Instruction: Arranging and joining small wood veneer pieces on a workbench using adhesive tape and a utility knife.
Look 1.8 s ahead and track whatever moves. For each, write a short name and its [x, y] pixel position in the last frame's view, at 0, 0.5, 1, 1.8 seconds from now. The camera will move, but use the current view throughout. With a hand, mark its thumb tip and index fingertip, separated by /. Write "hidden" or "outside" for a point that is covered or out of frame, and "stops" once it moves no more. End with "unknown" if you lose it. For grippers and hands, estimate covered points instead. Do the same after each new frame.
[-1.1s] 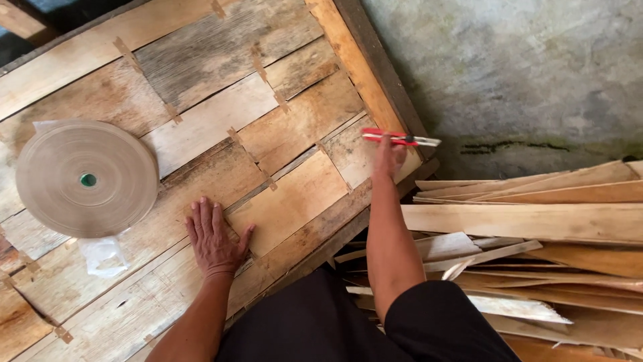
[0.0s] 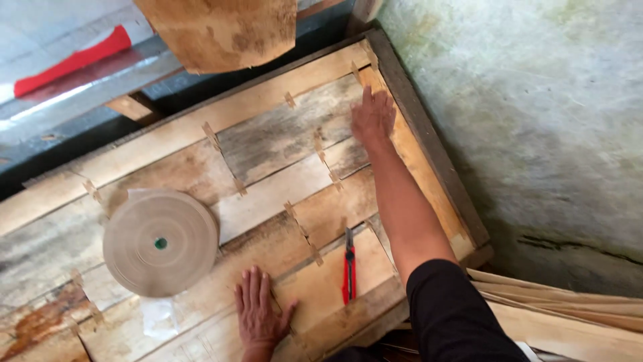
right hand: [352, 105]/[368, 85] [334, 75]/[359, 56] [336, 81]/[364, 60] [336, 85]/[361, 65]

